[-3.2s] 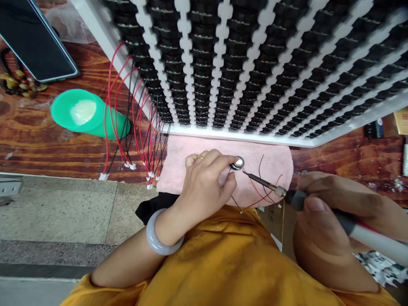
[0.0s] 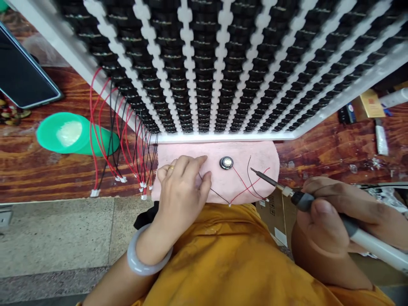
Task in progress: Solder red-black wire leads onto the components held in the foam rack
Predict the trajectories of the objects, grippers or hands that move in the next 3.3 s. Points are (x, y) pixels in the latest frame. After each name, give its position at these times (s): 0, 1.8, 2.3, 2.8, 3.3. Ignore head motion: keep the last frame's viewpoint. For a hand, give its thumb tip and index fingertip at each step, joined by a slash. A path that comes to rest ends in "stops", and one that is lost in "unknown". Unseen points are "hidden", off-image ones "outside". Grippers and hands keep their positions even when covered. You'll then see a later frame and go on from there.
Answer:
soldering iron: hidden hidden hidden (286, 185) (270, 179)
small round speaker: hidden (299, 172) (313, 156) stops
left hand: (206, 173)/(206, 161) (296, 175)/(295, 166) (307, 188)/(303, 180) (232, 177)/(228, 178) (229, 175)/(230, 179)

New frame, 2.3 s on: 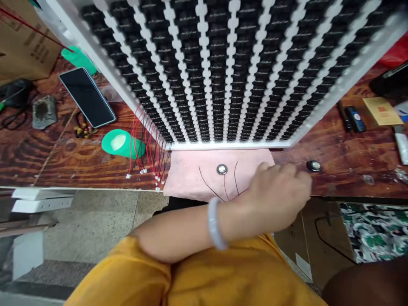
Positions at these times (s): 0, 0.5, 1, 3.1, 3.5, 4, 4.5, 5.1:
soldering iron: hidden (270, 184) (259, 180) outside outside outside outside outside
small round speaker: (222, 169) (223, 169) (224, 169) hidden (230, 166) (230, 166) (223, 164) (315, 158)
red-black wire lead: (209, 188) (209, 188) (209, 188) (252, 180) (234, 200) (234, 200) (234, 200) hidden
left hand: (301, 193)/(297, 185) (229, 179)/(226, 180) (226, 178)/(227, 181) (243, 179)/(245, 180) (280, 148)/(281, 154) (227, 159)/(231, 155) (222, 169)/(223, 158) (315, 163)/(322, 156)

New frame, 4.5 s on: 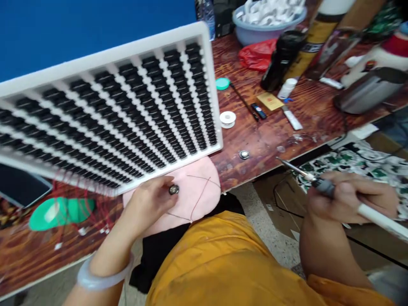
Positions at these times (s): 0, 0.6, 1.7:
soldering iron: (324, 186) (383, 213) outside
small round speaker: (173, 190) (243, 152) (310, 129)
small round speaker: (244, 155) (247, 153) (310, 130)
left hand: (174, 194)/(172, 183) (245, 156)/(248, 149) (306, 132)/(311, 126)
right hand: (339, 181)/(338, 196) (407, 213)/(394, 222) outside

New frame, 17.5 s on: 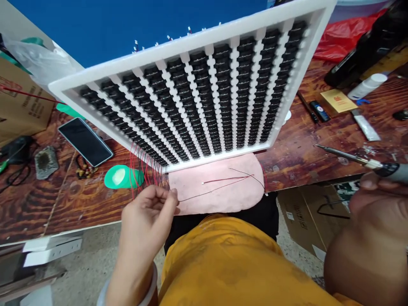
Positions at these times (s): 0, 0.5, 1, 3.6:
soldering iron: hidden (400, 179) (385, 178) (346, 147)
red-black wire lead: (214, 190) (240, 176) (243, 172) (228, 175)
left hand: (177, 191)/(171, 201) (243, 178)/(239, 177) (239, 174)/(237, 175) (209, 188)/(210, 184)

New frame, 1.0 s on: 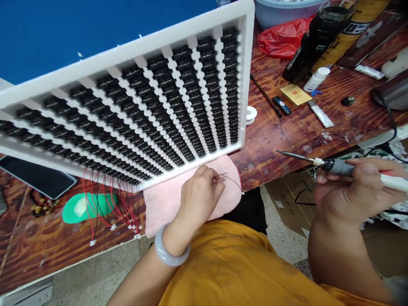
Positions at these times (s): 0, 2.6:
soldering iron: (335, 167) (307, 139)
red-black wire lead: (220, 178) (202, 185)
left hand: (217, 180)/(216, 182) (181, 205)/(186, 198)
right hand: (364, 169)/(356, 170) (304, 140)/(310, 140)

